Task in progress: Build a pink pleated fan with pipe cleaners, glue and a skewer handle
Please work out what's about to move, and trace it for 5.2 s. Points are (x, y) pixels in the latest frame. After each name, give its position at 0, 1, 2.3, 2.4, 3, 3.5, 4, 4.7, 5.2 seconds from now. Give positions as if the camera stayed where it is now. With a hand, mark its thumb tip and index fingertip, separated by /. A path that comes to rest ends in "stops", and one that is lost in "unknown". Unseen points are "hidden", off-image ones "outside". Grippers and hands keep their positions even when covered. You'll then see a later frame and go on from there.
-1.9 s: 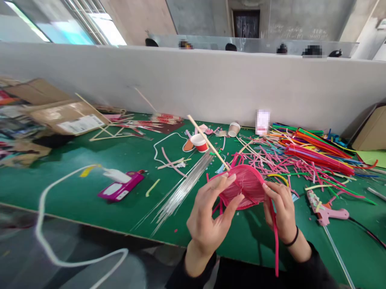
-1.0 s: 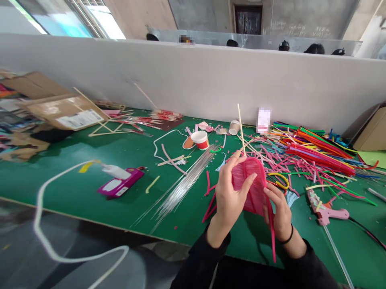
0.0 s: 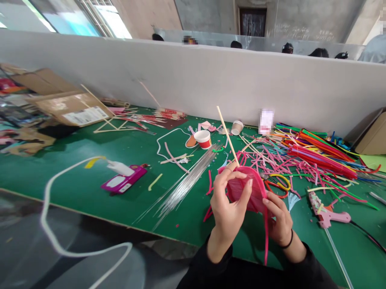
pink pleated fan with skewer handle: (247, 189) (246, 189) (247, 185) (247, 185) (246, 185) (246, 184) (249, 187) (251, 192) (258, 194)
left hand: (247, 180)/(235, 166) (248, 185)/(233, 173) (263, 207)/(258, 208) (263, 206)/(261, 207) (262, 203)/(257, 199) (259, 201)/(263, 200) (252, 193)/(254, 186) (252, 175)/(261, 156) (259, 179)/(263, 158)
right hand: (265, 211)/(264, 201) (270, 205)/(270, 196) (268, 204)/(273, 194) (269, 203)/(273, 194) (270, 204)/(273, 195) (270, 203)/(273, 195) (271, 204)/(272, 195) (274, 197)/(274, 187) (278, 190)/(271, 182)

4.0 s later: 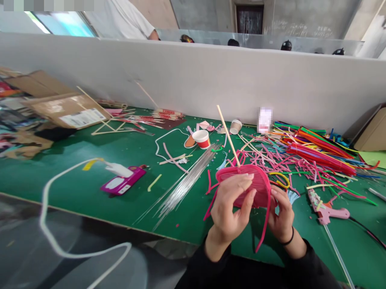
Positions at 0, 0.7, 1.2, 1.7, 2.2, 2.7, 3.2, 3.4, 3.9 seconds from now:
pink pleated fan with skewer handle: (247, 185) (250, 191) (256, 193) (257, 193) (259, 193) (261, 194) (262, 195) (262, 194) (262, 191)
left hand: (250, 191)/(252, 185) (250, 174)/(258, 154) (257, 178)/(261, 156) (260, 176)/(263, 157) (260, 175)/(262, 156) (262, 176)/(265, 155) (263, 179)/(269, 164) (264, 179)/(271, 163) (241, 183)/(221, 162)
right hand: (270, 202)/(271, 193) (273, 195)/(272, 185) (276, 188)/(269, 180) (272, 189)/(266, 183) (276, 192)/(275, 184) (273, 186)/(273, 175) (269, 183)/(268, 181) (270, 184)/(268, 182) (280, 178)/(278, 178)

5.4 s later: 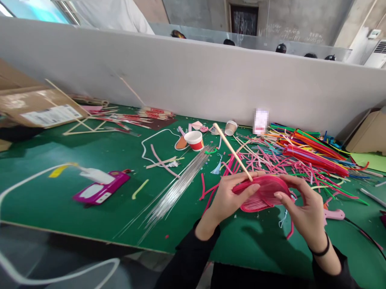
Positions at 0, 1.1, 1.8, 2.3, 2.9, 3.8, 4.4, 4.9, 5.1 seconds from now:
pink pleated fan with skewer handle: (262, 193) (263, 187) (262, 187) (259, 172) (258, 171) (258, 176) (261, 181) stops
pink hot glue gun: (329, 214) (329, 214) (329, 214) (329, 214) (336, 222) (291, 178) stops
left hand: (260, 184)/(263, 176) (258, 175)/(254, 155) (252, 169)/(249, 161) (244, 160)/(245, 162) (243, 160)/(244, 161) (246, 162)/(242, 161) (251, 165)/(247, 164) (254, 167)/(248, 166) (254, 167)/(248, 165)
right hand: (275, 190)/(278, 179) (281, 180)/(279, 176) (290, 178)/(289, 166) (336, 213)/(331, 198) (334, 224)/(319, 212) (278, 181)/(278, 183) (282, 180)/(284, 183) stops

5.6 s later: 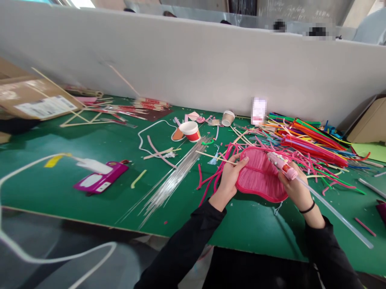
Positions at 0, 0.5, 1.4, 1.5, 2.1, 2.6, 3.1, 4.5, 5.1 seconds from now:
pink hot glue gun: (285, 168) (289, 169) (296, 169) (297, 169) (303, 169) (306, 168) (308, 168) (321, 162) (313, 162)
right hand: (281, 171)/(285, 174) (283, 171)/(286, 175) (285, 171)/(290, 175) (286, 171)/(291, 175) (287, 170)/(293, 175) (289, 170)/(294, 175) (289, 169)/(293, 175) (297, 168)/(301, 173) (293, 169)/(298, 176)

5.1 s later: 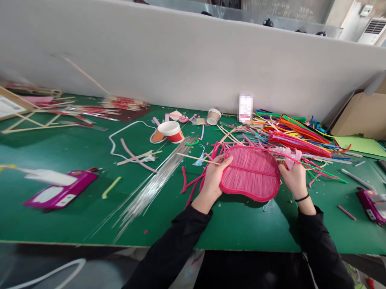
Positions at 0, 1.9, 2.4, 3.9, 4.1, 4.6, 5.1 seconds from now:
pink pleated fan with skewer handle: (251, 173) (250, 170) (249, 169) (246, 166) (246, 165) (244, 164) (243, 162)
left hand: (234, 157)/(229, 156) (231, 155)/(227, 155) (231, 155)/(226, 155) (227, 153)/(224, 152) (226, 153)/(222, 153) stops
right hand: (281, 164)/(285, 171) (284, 163)/(287, 160) (286, 163)/(287, 161) (287, 163)/(288, 166) (287, 163)/(288, 166) (287, 164)/(289, 167) (287, 163)/(288, 164)

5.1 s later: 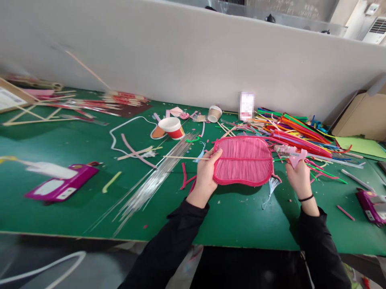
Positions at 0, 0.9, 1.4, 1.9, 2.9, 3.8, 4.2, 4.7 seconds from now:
pink pleated fan with skewer handle: (243, 160) (244, 161) (243, 161) (242, 159) (239, 157) (238, 155) (232, 151) (235, 153)
pink hot glue gun: (294, 154) (295, 155) (294, 155) (293, 155) (291, 155) (297, 155) (296, 173) (291, 184)
left hand: (225, 149)/(221, 150) (224, 149)/(219, 150) (224, 149)/(219, 150) (223, 148)/(217, 150) (219, 147)/(214, 148) (217, 146)/(211, 146) (210, 144)/(207, 146) (214, 145)/(210, 146)
right hand: (287, 163)/(288, 163) (287, 162)/(288, 164) (287, 163)/(288, 165) (285, 163)/(287, 162) (286, 165)/(287, 165) (288, 161)/(293, 169) (304, 184)/(300, 168) (312, 191)/(295, 179)

